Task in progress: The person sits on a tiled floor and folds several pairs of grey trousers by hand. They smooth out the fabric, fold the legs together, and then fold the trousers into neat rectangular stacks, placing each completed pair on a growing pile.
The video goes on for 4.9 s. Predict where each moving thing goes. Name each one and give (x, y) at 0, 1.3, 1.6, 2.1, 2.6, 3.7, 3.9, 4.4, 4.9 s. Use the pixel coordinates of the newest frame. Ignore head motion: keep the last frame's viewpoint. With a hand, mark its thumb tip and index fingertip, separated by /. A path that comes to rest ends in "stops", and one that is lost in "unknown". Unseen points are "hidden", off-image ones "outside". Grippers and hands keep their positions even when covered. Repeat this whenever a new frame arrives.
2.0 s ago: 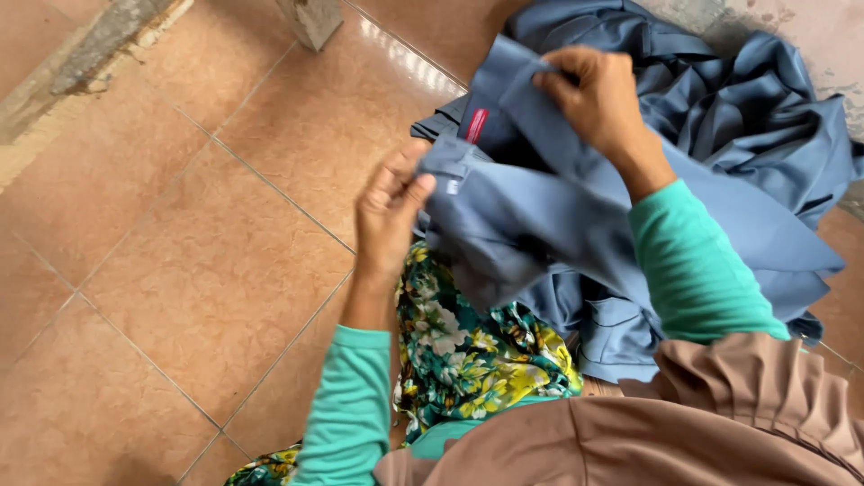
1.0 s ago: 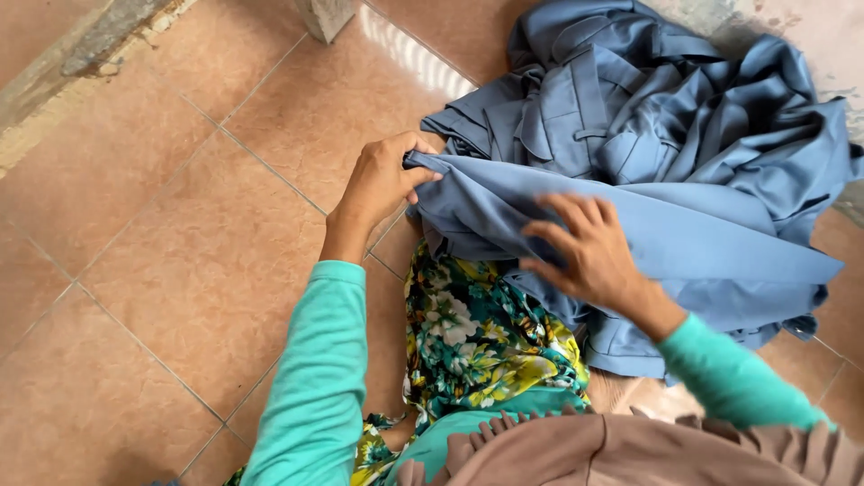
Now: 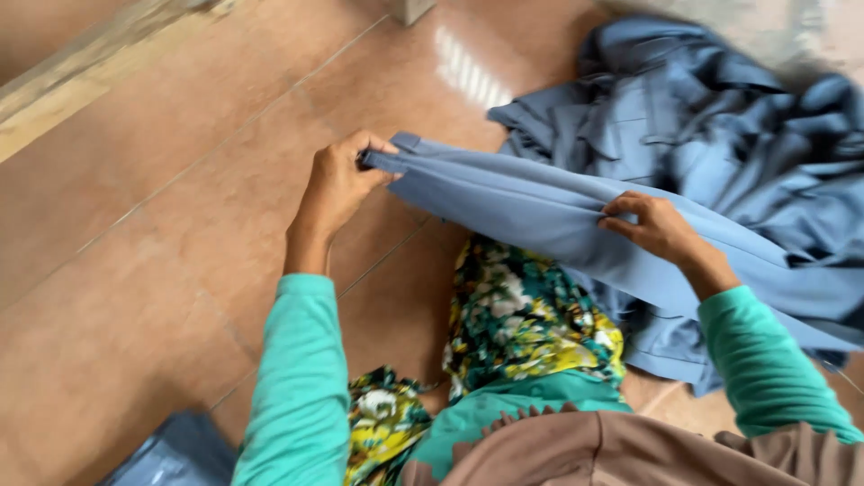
grey-blue trousers: (607, 227) (387, 256) (400, 250) (281, 248) (285, 306) (276, 299) (282, 304) (279, 299) (304, 307)
left hand: (399, 178)/(395, 156) (330, 299)/(376, 300) (324, 290)/(344, 296) (82, 306)/(140, 293) (239, 391)/(207, 393) (211, 375)/(231, 374) (231, 371)/(248, 372) (176, 385)/(194, 375) (266, 384)/(230, 409)
right hand: (603, 222)/(602, 214) (357, 308)/(362, 309) (388, 297)/(385, 296) (417, 196)/(406, 200) (394, 315)/(383, 314) (429, 255)/(419, 250) (447, 263)/(437, 256) (437, 201)/(417, 196) (442, 229)/(449, 224)

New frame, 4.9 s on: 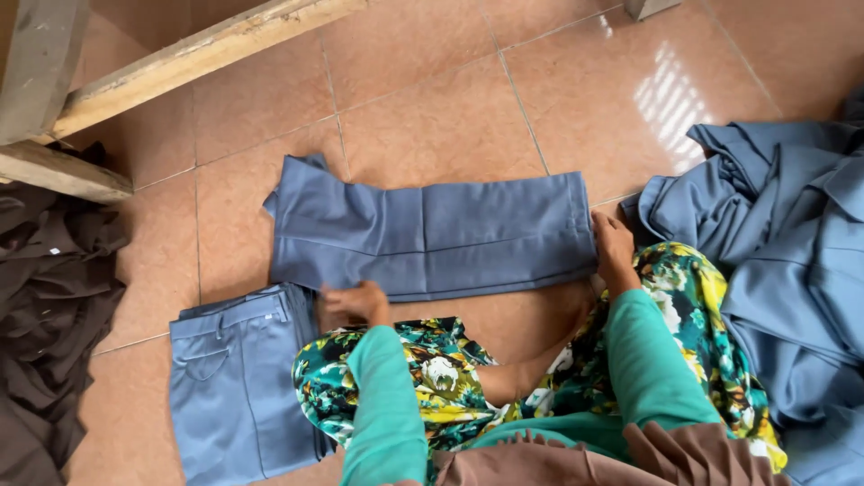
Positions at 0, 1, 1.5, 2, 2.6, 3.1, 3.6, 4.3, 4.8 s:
grey-blue trousers: (425, 238) (439, 221) (442, 223) (451, 219) (490, 197) (463, 207) stops
left hand: (368, 286)/(335, 290) (439, 279)/(440, 272) (444, 284)/(441, 281) (461, 285)/(449, 249) (599, 281)/(591, 271) (477, 219)/(466, 235) (395, 255)/(369, 265) (430, 239)/(426, 234) (450, 257)/(450, 239)
right hand: (585, 219)/(593, 220) (589, 220)/(606, 203) (589, 222)/(606, 202) (593, 195)/(598, 177) (527, 136)/(535, 113) (578, 205)/(596, 187) (581, 223)/(605, 200) (592, 216)/(599, 208) (588, 201)/(596, 192)

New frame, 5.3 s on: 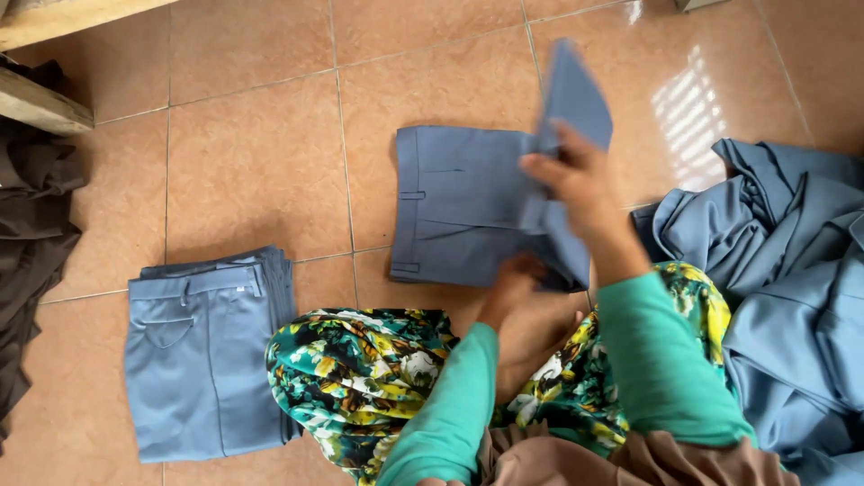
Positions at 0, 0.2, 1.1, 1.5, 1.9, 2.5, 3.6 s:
grey-blue trousers: (497, 200) (493, 206) (484, 211) (452, 220) (393, 213) (460, 212) (331, 251)
left hand: (544, 269)/(543, 259) (397, 224)/(423, 236) (442, 272)/(411, 267) (418, 277)/(418, 273) (430, 208)/(412, 199) (468, 272)/(472, 298) (281, 321)/(277, 307)
right hand: (530, 162)/(544, 135) (475, 199)/(475, 177) (512, 286)/(528, 236) (516, 289)/(504, 247) (471, 273)/(465, 280) (501, 266)/(506, 264) (362, 151)/(369, 144)

